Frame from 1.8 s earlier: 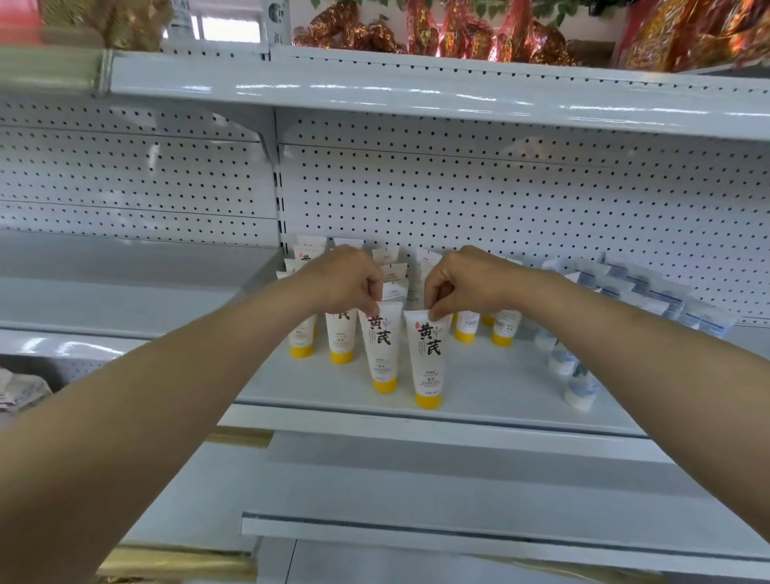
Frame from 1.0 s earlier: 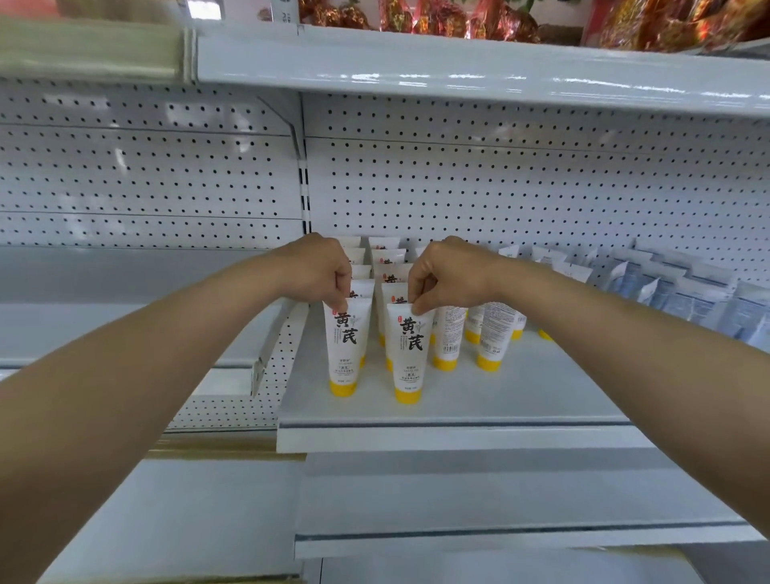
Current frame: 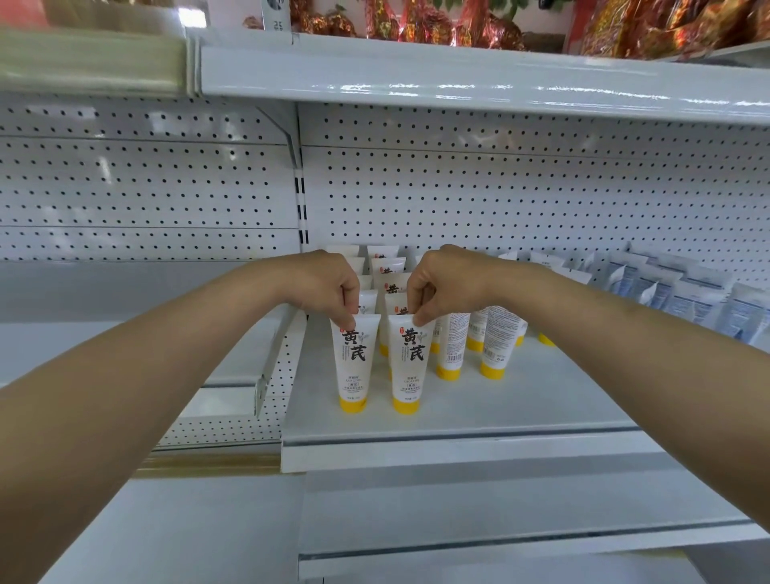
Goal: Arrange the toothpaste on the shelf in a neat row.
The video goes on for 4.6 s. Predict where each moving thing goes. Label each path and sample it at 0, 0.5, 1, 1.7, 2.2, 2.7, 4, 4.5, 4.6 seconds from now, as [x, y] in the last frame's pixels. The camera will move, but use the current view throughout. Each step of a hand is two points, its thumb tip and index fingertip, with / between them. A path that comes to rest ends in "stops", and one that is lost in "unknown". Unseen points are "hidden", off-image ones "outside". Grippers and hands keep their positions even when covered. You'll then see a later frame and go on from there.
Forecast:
white tube with yellow cap: hidden hidden [478, 268] [470, 270] [458, 273] [452, 274] [463, 248] stops
left hand: [355, 328]/[351, 315] [387, 283]/[377, 276] [456, 228]/[438, 243] [453, 238]/[442, 255] [431, 252]/[430, 246] [427, 248]/[423, 243] [470, 263]/[472, 269] [443, 273]/[457, 274] [445, 278]/[454, 272]
right hand: [414, 323]/[412, 315] [424, 256]/[425, 254] [468, 222]/[472, 243] [472, 247]/[459, 253] [461, 250]/[459, 247] [456, 247]/[455, 245] [488, 255]/[484, 264] [494, 272]/[480, 271] [488, 274]/[481, 271]

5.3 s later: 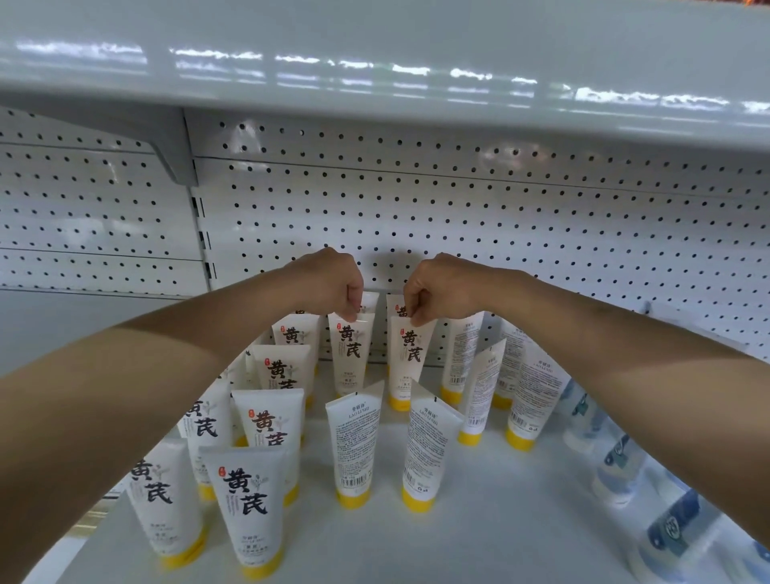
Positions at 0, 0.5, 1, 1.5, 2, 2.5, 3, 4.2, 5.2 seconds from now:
white tube with yellow cap: [350, 353] [349, 353] [349, 350] [353, 373] stops
white tube with yellow cap: [354, 446] [354, 446] [354, 446] [354, 446] [350, 448] [359, 424] [345, 398] [349, 412] [349, 412]
white tube with yellow cap: [427, 448] [427, 448] [427, 448] [427, 448] [429, 453] [425, 430] [411, 400] [405, 385] [405, 385]
left hand: [355, 320]/[356, 313] [356, 319]/[357, 312] [352, 322]/[354, 306] [401, 390]/[388, 387] [343, 383]/[371, 396] [364, 371]/[366, 366] [354, 348]/[353, 342] [511, 357]/[513, 351] [492, 367]/[493, 357]
right hand: [411, 323]/[410, 318] [405, 323]/[402, 318] [405, 306]/[399, 296] [428, 392]/[420, 394] [455, 392]/[420, 405] [425, 377]/[425, 373] [412, 351]/[411, 348] [544, 351]/[537, 353] [538, 369]/[537, 365]

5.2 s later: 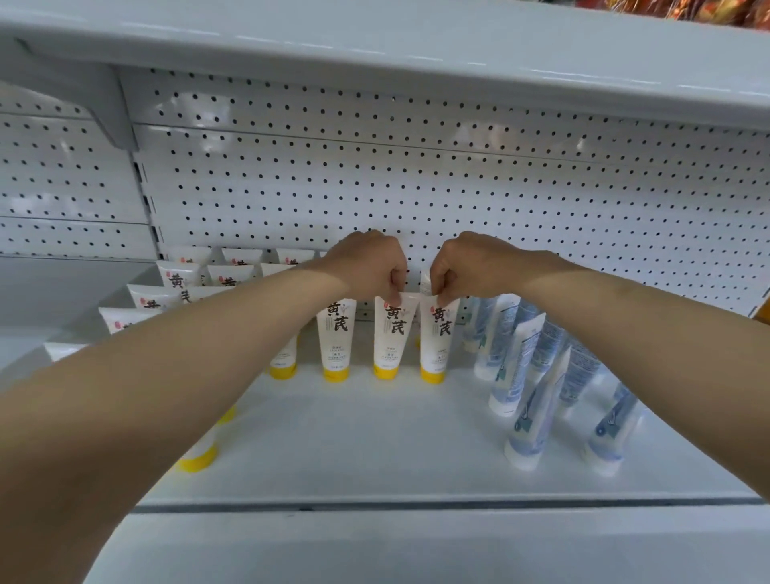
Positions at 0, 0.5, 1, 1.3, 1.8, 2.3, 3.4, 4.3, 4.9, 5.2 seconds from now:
white tube with yellow cap: [391, 336] [284, 342] [263, 359] [268, 358] [263, 359] [259, 363] [267, 367] stops
white tube with yellow cap: [437, 338] [350, 360] [301, 365] [296, 368] [286, 371] [281, 373] [245, 369] stops
white tube with yellow cap: [380, 319] [380, 319] [380, 319] [380, 319] [380, 319] [380, 319] [380, 319] [403, 307] [390, 260] [304, 305]
white tube with yellow cap: [419, 321] [419, 321] [419, 321] [419, 321] [419, 321] [419, 321] [419, 321] [434, 311] [438, 324] [397, 359]
left hand: [399, 303]/[399, 293] [294, 299]/[289, 289] [274, 318]/[269, 307] [278, 319]/[274, 308] [272, 321]/[268, 307] [270, 320]/[265, 309] [388, 247]/[378, 251] [410, 275]/[412, 266] [390, 214]/[387, 194] [301, 245]/[299, 223]
right hand: [438, 304]/[436, 299] [362, 311]/[363, 303] [328, 316]/[328, 305] [326, 319]/[326, 310] [321, 321]/[320, 310] [326, 320]/[324, 310] [418, 251]/[422, 253] [440, 281]/[436, 276] [439, 278]/[443, 268] [403, 301]/[410, 289]

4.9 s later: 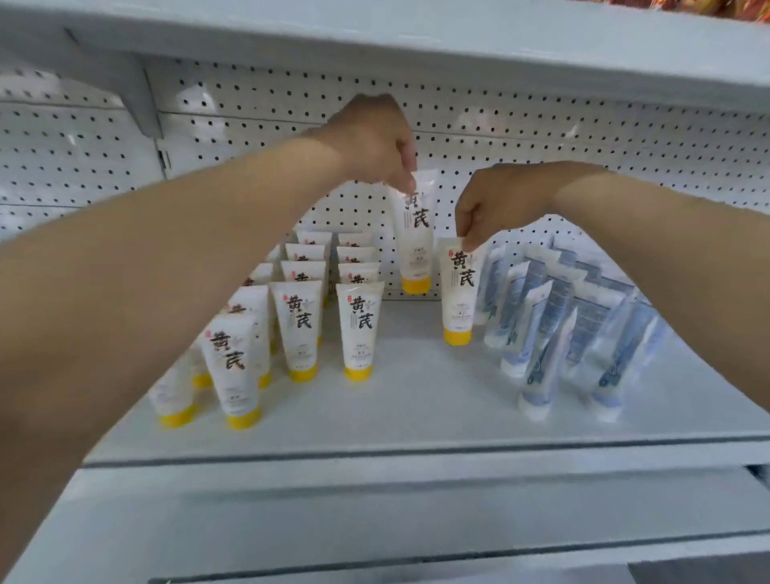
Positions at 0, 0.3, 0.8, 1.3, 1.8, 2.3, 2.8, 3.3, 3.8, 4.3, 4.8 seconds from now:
white tube with yellow cap: [300, 329] [300, 329] [300, 329] [300, 329] [300, 329] [300, 329] [296, 301] [303, 300] stops
white tube with yellow cap: [359, 330] [359, 330] [359, 330] [359, 330] [359, 330] [359, 330] [361, 302] stops
white tube with yellow cap: [415, 232] [345, 272] [292, 359] [293, 374] [298, 370] stops
white tube with yellow cap: [460, 290] [431, 315] [364, 356] [365, 371] stops
left hand: [416, 190]/[412, 172] [345, 216]/[342, 197] [298, 314]/[292, 295] [300, 332]/[291, 315] [300, 330]/[295, 312] [306, 276]/[296, 265] [308, 291]/[309, 277] [316, 289]/[318, 277] [320, 262]/[309, 255] [315, 270]/[313, 260] [321, 270]/[318, 260]
right hand: [459, 249]/[462, 240] [432, 267]/[436, 257] [366, 313]/[372, 301] [362, 329]/[367, 316] [362, 329]/[366, 315] [351, 283]/[356, 271] [359, 288]/[357, 280] [361, 286]/[359, 279] [364, 285]/[361, 278] [354, 263]/[352, 257] [358, 268]/[355, 262]

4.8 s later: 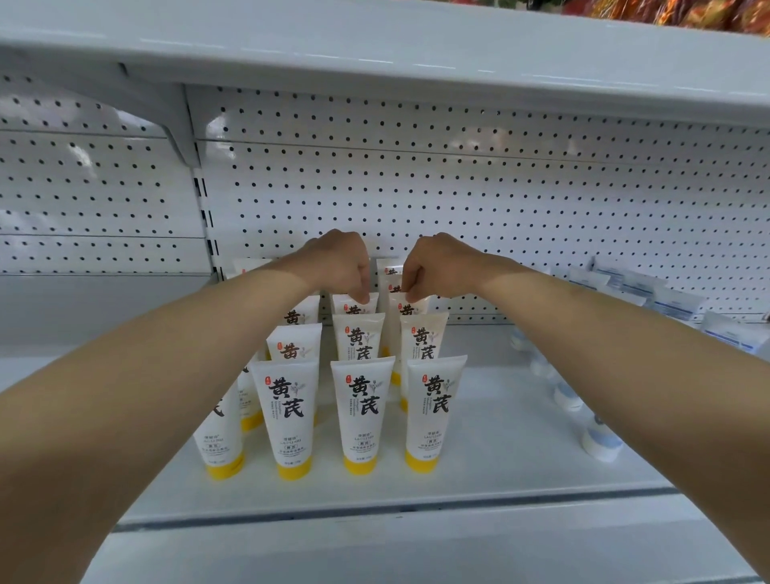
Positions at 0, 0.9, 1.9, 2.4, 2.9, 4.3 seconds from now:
white and blue tube: [526, 321] [526, 321] [526, 321] [526, 321] [518, 295] [435, 296]
white and blue tube: hidden hidden [601, 286] [601, 286] [576, 300] [473, 295]
left hand: [369, 300]/[364, 290] [435, 252]/[424, 238] [587, 265]/[563, 269] [564, 264]/[563, 277] [540, 275]/[541, 269] [446, 262]/[445, 257]
right hand: [407, 297]/[403, 291] [460, 257]/[457, 238] [604, 257]/[587, 261] [582, 266]/[582, 274] [571, 277]/[566, 273] [477, 261]/[471, 257]

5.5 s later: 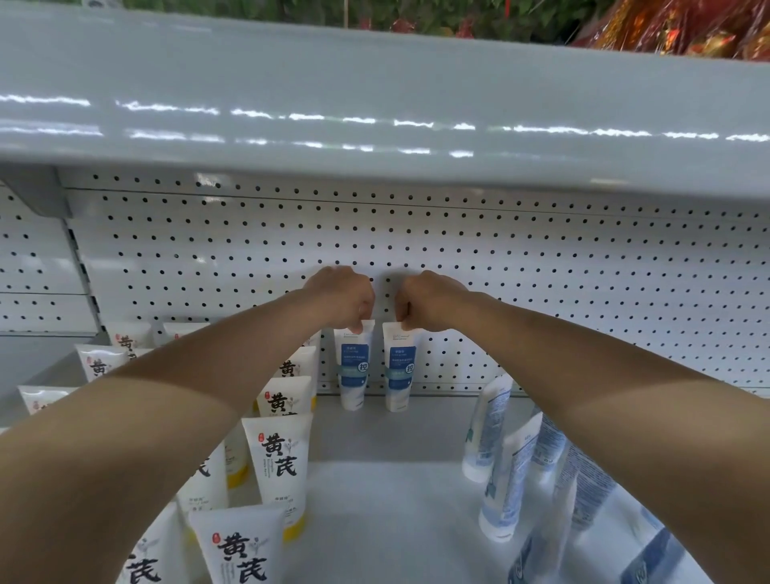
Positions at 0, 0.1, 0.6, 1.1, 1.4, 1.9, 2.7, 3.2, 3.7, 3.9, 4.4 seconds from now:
white and blue tube: [354, 365] [354, 365] [370, 331] [370, 331] [370, 331] [370, 331] [370, 331] [370, 331] [370, 331] [370, 331] hidden
white and blue tube: [486, 427] [486, 427] [486, 427] [486, 427] [486, 427] [479, 429] [355, 393] [354, 395] [354, 395] [350, 395] [346, 397]
white and blue tube: [549, 446] [549, 446] [549, 446] [549, 446] [549, 446] [556, 435] [421, 391] [412, 395] stops
left hand: [361, 328]/[365, 315] [360, 330]/[364, 315] [408, 320]/[408, 299] [538, 382]/[524, 375] [536, 374]/[518, 380] [486, 383]/[483, 373] [367, 350]/[360, 339] [366, 350]/[357, 342] stops
right hand: [405, 322]/[401, 316] [405, 322]/[402, 317] [430, 306]/[441, 302] [531, 353]/[539, 352] [550, 372]/[554, 377] [546, 385]/[540, 378] [423, 342]/[419, 337] [415, 348]/[412, 343] stops

